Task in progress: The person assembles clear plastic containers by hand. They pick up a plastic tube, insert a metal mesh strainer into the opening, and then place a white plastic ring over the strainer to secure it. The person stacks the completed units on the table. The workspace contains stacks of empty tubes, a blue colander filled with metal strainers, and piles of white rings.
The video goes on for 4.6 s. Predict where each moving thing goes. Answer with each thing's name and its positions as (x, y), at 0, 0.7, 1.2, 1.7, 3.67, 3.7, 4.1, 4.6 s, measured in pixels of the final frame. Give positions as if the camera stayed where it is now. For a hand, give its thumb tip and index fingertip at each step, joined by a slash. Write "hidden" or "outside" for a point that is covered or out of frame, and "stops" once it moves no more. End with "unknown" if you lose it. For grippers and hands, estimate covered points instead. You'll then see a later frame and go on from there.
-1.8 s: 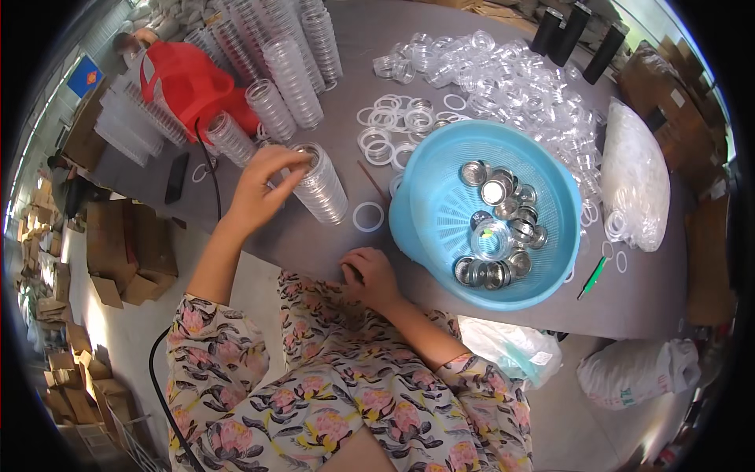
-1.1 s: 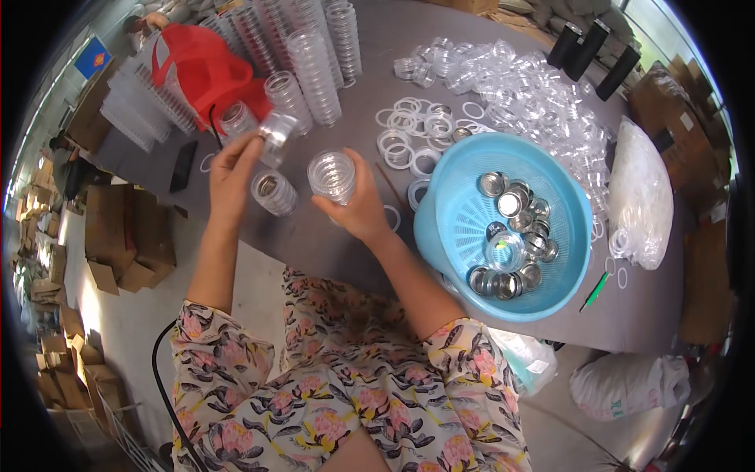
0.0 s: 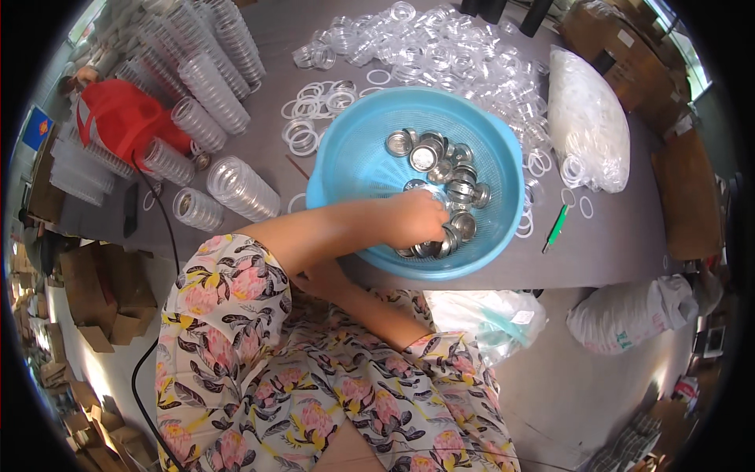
clear plastic lid: (228, 177) (228, 177) (232, 178) (227, 174) (175, 203) (175, 203) (175, 203) hidden
clear plastic lid: hidden hidden hidden hidden (240, 182) (240, 182) (240, 182) (172, 176)
round metal strainer: (439, 230) (222, 161) (227, 175) (222, 175) (175, 203) (175, 203) (175, 203) hidden
round metal strainer: hidden (385, 235) (385, 235) (385, 235) (236, 181) (236, 181) (236, 182) (167, 177)
left hand: (418, 237)/(429, 237) (217, 156)/(215, 150) (235, 205)/(233, 179) (223, 192)/(223, 183) (240, 206)/(241, 189) (240, 206)/(242, 188) (243, 208)/(245, 195) (176, 191)/(173, 183)
right hand: (288, 266)/(286, 257) (290, 256)/(286, 249) (270, 230)/(276, 193) (234, 211)/(253, 156) (280, 251)/(280, 228) (279, 242)/(282, 215) (244, 216)/(260, 164) (243, 217)/(259, 168)

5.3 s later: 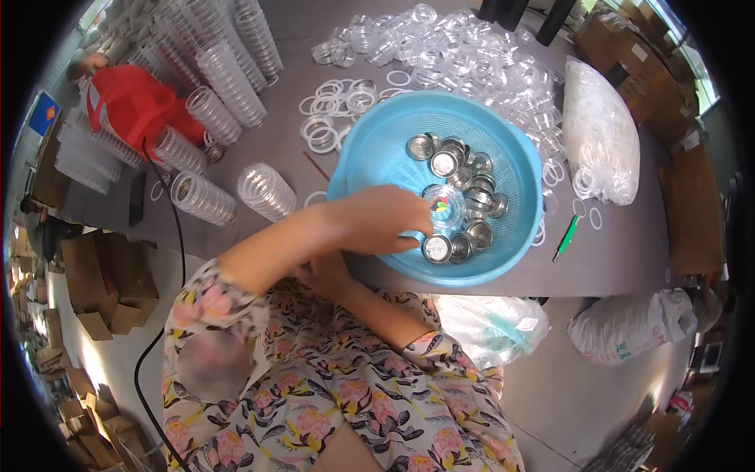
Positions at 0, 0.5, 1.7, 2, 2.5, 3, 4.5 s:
clear plastic lid: (257, 183) (257, 183) (269, 186) (215, 162) (183, 188) stops
round metal strainer: (436, 248) (431, 218) (265, 184) (208, 160) hidden hidden hidden
round metal strainer: hidden hidden (442, 256) (442, 256) (442, 256) (437, 256) (265, 190)
left hand: (413, 245)/(425, 237) (424, 228)/(431, 226) (269, 207)/(271, 195) (206, 180)/(210, 171) (203, 183)/(195, 173) (421, 255)/(429, 252) (270, 214)/(270, 192)
right hand: (291, 266)/(291, 235) (295, 256)/(295, 235) (263, 216)/(283, 166) (266, 220)/(285, 173) (281, 237)/(293, 194) (297, 270)/(296, 243) (272, 220)/(288, 170)

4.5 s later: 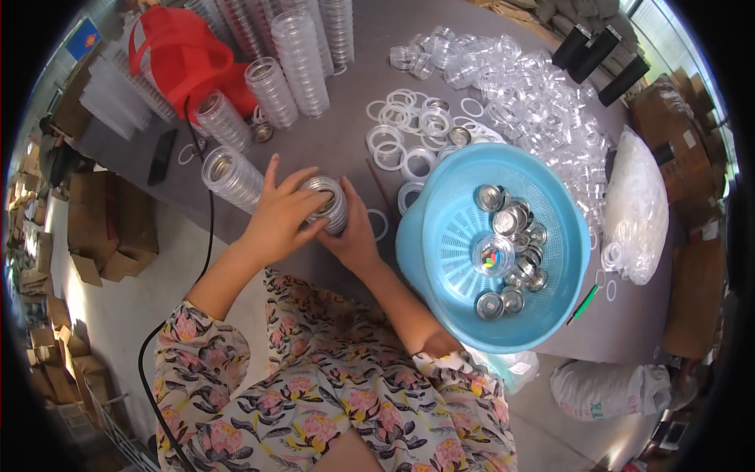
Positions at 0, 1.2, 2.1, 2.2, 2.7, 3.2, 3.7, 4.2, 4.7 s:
stack of empty clear plastic lids: (328, 208) (325, 208) (330, 210) (330, 210) (330, 210) (330, 210) (318, 197) (316, 199) (304, 199)
clear plastic lid: (321, 198) (214, 160) hidden hidden hidden hidden hidden hidden hidden
round metal strainer: (321, 198) (212, 160) hidden hidden hidden hidden hidden hidden hidden
round metal strainer: (490, 306) (490, 306) (367, 211) (355, 201) (299, 160) (313, 185) (314, 189) hidden hidden
left hand: (318, 224)/(325, 201) (217, 178)/(214, 169) (467, 307)/(471, 304) (468, 301)/(473, 298) (289, 166)/(290, 151) (297, 201)/(305, 186) (302, 208)/(307, 198) unknown
right hand: (316, 227)/(346, 179) (312, 233)/(344, 184) (310, 269)/(317, 240) (308, 263)/(317, 236) (328, 254)/(337, 227) (337, 257)/(347, 229) (302, 217)/(341, 174) (298, 218)/(333, 176) (285, 222)/(321, 179)

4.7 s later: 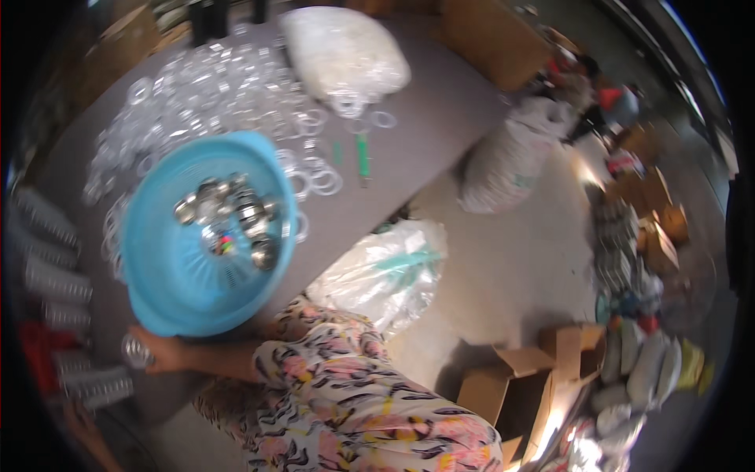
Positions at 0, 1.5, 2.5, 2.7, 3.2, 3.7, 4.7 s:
clear plastic lid: hidden (137, 351) (69, 391) stops
round metal strainer: hidden (119, 341) (67, 393) (69, 389) (69, 393) stops
round metal strainer: hidden (184, 213) (184, 213) (184, 213) (184, 213) (167, 262) (151, 343)
left hand: (76, 405)/(70, 396) (129, 355)/(126, 351) (80, 398)/(70, 391) (80, 398)/(71, 392) (203, 261)/(201, 241) (209, 214)/(208, 211) (160, 359)/(152, 349)
right hand: (153, 373)/(134, 326) (168, 359)/(148, 332) (164, 361)/(143, 325) (164, 361)/(142, 324) (171, 367)/(151, 347) (174, 357)/(160, 340) (172, 345)/(155, 320)

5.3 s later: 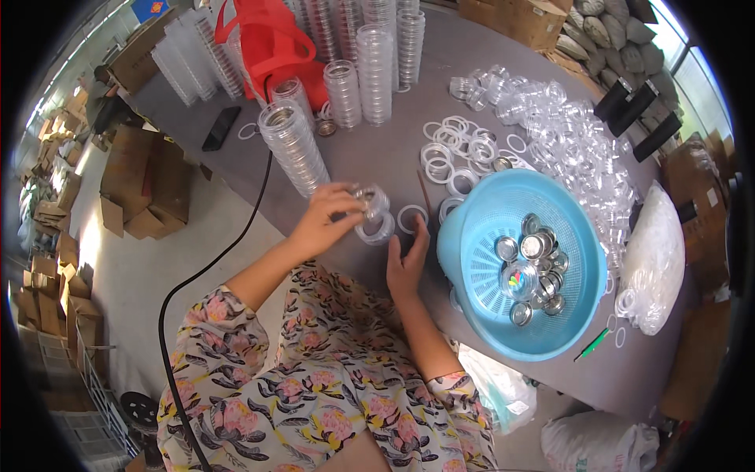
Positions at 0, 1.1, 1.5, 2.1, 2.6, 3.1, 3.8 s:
clear plastic lid: (370, 203) (277, 109) (277, 109) (277, 109) (277, 109) (277, 109) hidden
clear plastic lid: (375, 227) (375, 227) (375, 227) (375, 227) (384, 228) (380, 228) (282, 97)
round metal strainer: hidden hidden (534, 227) (380, 225) (383, 226) (381, 227) (280, 96)
left hand: (358, 221)/(363, 208) (492, 259)/(507, 258) (507, 238)/(531, 231) (363, 242)/(383, 228) (372, 247)/(386, 232) (373, 249)/(379, 237) (275, 118)/(275, 100)
right hand: (392, 238)/(416, 217) (368, 242)/(378, 229) (370, 243)/(380, 229) (392, 237)/(412, 214) (394, 242)/(409, 215) (398, 241)/(415, 216) (398, 235)/(415, 215)

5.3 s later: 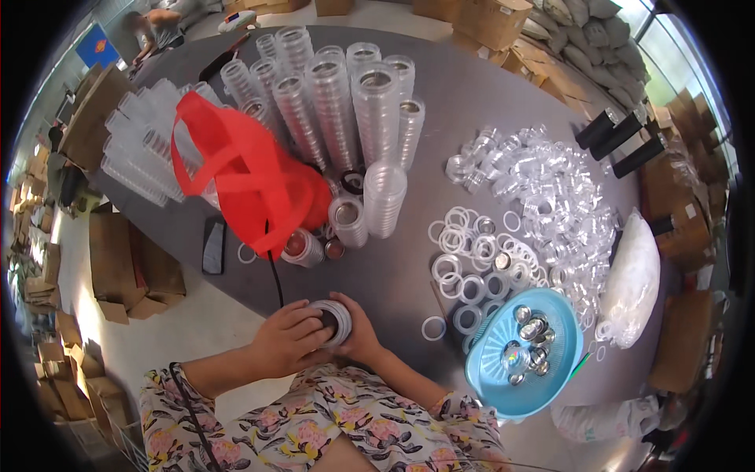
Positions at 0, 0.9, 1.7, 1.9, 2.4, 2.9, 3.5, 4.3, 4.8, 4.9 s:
stack of clear plastic lids with strainers: (329, 323) (332, 311) (484, 140) (466, 113) (417, 94) (401, 100) (422, 75) stops
tall stack of empty clear plastic lids: (383, 198) (383, 198) (383, 198) (383, 198) (383, 198) (383, 198) (383, 198) (383, 196) (419, 217) (423, 218)
left hand: (325, 353)/(332, 332) (323, 340)/(328, 325) (505, 126)/(515, 110) (492, 94)/(496, 83) (426, 69)/(426, 63) (406, 81)/(413, 76) outside (397, 261)/(373, 242) (404, 245)/(377, 224) (406, 241)/(379, 220)
right hand: (320, 348)/(336, 294) (338, 323)/(350, 296) (440, 196)/(467, 166) (431, 161)/(456, 137) (406, 140)/(421, 120) (400, 142)/(416, 120) (517, 146)/(508, 146) (372, 209)/(374, 156) (434, 222)/(436, 185) (439, 224)/(445, 186)

